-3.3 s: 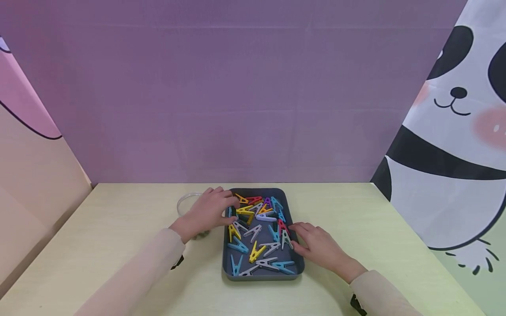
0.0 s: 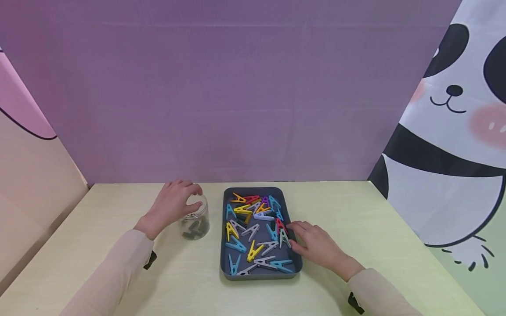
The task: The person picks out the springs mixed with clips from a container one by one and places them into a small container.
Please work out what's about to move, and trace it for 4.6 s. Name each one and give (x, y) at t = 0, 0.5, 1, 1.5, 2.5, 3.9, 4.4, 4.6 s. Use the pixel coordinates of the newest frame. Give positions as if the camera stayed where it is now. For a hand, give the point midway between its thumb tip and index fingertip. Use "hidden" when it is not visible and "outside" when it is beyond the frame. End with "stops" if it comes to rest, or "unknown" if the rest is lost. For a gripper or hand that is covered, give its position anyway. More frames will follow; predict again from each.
left hand: (213, 199) (227, 201) (243, 212) (252, 218) (255, 222) stops

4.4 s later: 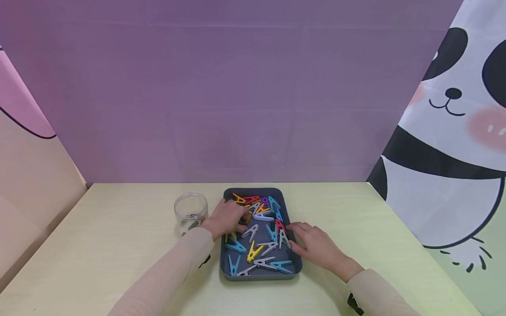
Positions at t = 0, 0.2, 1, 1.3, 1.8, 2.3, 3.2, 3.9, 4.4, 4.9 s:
short black spring: (242, 222) (242, 223) (242, 221) (243, 219) (238, 212) (223, 204) (193, 201) hidden hidden hidden
left hand: (257, 222) (258, 223) (258, 222) (258, 220) (254, 212) (238, 205) (209, 202) (213, 206) (213, 203) (224, 201)

